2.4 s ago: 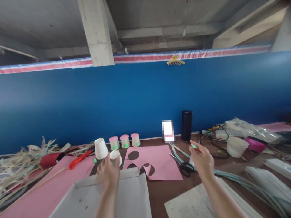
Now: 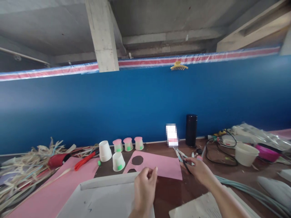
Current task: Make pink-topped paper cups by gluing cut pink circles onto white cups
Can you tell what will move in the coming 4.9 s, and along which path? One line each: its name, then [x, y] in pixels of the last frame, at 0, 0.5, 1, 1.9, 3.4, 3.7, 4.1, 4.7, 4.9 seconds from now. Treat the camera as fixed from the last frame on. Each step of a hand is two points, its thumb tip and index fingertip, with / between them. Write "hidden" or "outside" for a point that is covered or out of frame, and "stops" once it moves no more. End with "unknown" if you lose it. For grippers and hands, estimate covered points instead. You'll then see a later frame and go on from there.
black-handled scissors: [185, 162] [186, 169] [189, 164] [197, 153] [201, 151] [199, 152] [198, 151] [185, 160] [183, 172]
pink paper sheet with round holes: [154, 165] [161, 173] [164, 175] [171, 161] [186, 179] [187, 179] [184, 177] [146, 152] [141, 149]
left hand: [156, 168]/[156, 178] [157, 172]/[158, 175] [157, 175]/[156, 171] [157, 169]/[157, 163] [165, 174]/[172, 189] [169, 177]/[172, 182] [168, 177]/[168, 183] [142, 160]/[141, 160] [139, 159]/[137, 158]
right hand: [181, 160]/[181, 162] [179, 170]/[185, 174] unknown

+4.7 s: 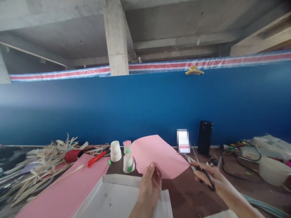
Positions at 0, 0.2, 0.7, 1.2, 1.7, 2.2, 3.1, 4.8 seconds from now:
black-handled scissors: [201, 170] [200, 183] [182, 179] [182, 178] [182, 178] [182, 178] [182, 178] [184, 179]
pink paper sheet with round holes: [157, 156] [153, 153] [151, 150] [152, 154] [152, 155] [152, 155] [151, 157] [156, 162]
left hand: [154, 165]/[153, 164] [151, 163]/[149, 162] [150, 162]/[148, 162] [152, 163]/[151, 163] [152, 163]/[151, 164] [152, 163]/[151, 163] [154, 164]/[154, 165] [165, 172]/[159, 170]
right hand: [196, 171]/[192, 165] [196, 189]/[189, 177] [178, 183]/[173, 173] [177, 183]/[177, 186] [177, 180]/[173, 174] [177, 179]/[173, 174] [175, 182]/[177, 184] [179, 183]/[187, 190]

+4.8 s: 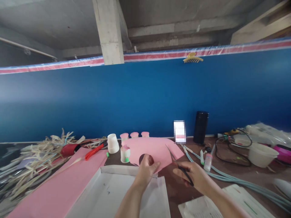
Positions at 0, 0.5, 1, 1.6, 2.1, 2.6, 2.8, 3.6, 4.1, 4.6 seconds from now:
black-handled scissors: [179, 167] [180, 168] [177, 170] [177, 170] [177, 171] [177, 170] [177, 170] [177, 171] [179, 171] [179, 173]
pink paper sheet with round holes: [152, 152] [152, 152] [149, 154] [149, 153] [150, 154] [155, 158] [155, 158] [155, 158] [156, 159] [157, 156]
left hand: [161, 160]/[155, 159] [155, 157]/[152, 161] [157, 158]/[155, 159] [158, 159]/[158, 161] [155, 158]/[149, 163] stops
right hand: [174, 170]/[181, 176] [174, 172]/[180, 177] [172, 175]/[176, 181] [172, 176]/[180, 182] [173, 177]/[180, 184] [172, 176]/[180, 182] [172, 177]/[179, 182] [173, 177]/[182, 182] [174, 179]/[181, 183] [176, 180]/[179, 185]

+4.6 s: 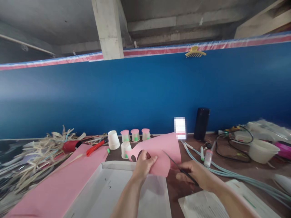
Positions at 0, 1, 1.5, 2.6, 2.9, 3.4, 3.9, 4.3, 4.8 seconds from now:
black-handled scissors: [180, 168] [181, 169] [183, 171] [182, 172] [182, 173] [183, 174] stops
pink paper sheet with round holes: [158, 153] [159, 156] [160, 157] [163, 159] [163, 159] [163, 160] [163, 160] [164, 160] [166, 160]
left hand: [157, 155]/[150, 158] [158, 156]/[151, 159] [159, 158]/[153, 159] [162, 163]/[156, 161] [163, 163]/[156, 161] [162, 165]/[155, 162] [161, 165]/[154, 163] [162, 166]/[155, 163] [164, 167]/[157, 164]
right hand: [176, 176]/[179, 180] [178, 176]/[185, 182] [179, 179]/[187, 184] [179, 181]/[189, 185] [181, 183]/[187, 187] [181, 185]/[182, 185] [181, 185]/[176, 179] [181, 184]/[178, 182] [180, 184]/[183, 188]

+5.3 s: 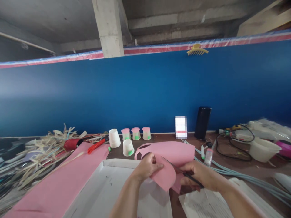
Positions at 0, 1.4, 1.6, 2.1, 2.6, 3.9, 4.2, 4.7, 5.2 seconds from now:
black-handled scissors: [184, 173] [183, 176] [183, 176] [184, 176] [184, 170] [171, 162] stops
pink paper sheet with round holes: [167, 157] hidden [171, 162] [171, 163] [172, 163] [175, 152] stops
right hand: [181, 181]/[186, 186] [184, 187]/[181, 187] [183, 186]/[183, 190] [186, 189]/[185, 191] [182, 178]/[183, 181] [164, 166]/[160, 164] [165, 167]/[163, 168] [166, 165]/[164, 168] [166, 164]/[162, 163]

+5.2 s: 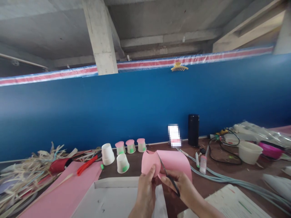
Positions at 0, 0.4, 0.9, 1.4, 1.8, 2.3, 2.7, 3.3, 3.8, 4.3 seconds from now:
left hand: [156, 165]/[158, 171] [155, 165]/[157, 167] [152, 164]/[151, 166] [152, 165]/[152, 167] [154, 165]/[152, 167] [153, 165]/[152, 165] [151, 164]/[150, 165] [152, 165]/[151, 165] stops
right hand: [161, 178]/[158, 177] [161, 177]/[159, 177] [161, 179]/[163, 183] [162, 179]/[163, 184] [164, 180]/[162, 182] [164, 180]/[165, 184] [163, 180]/[162, 178] stops

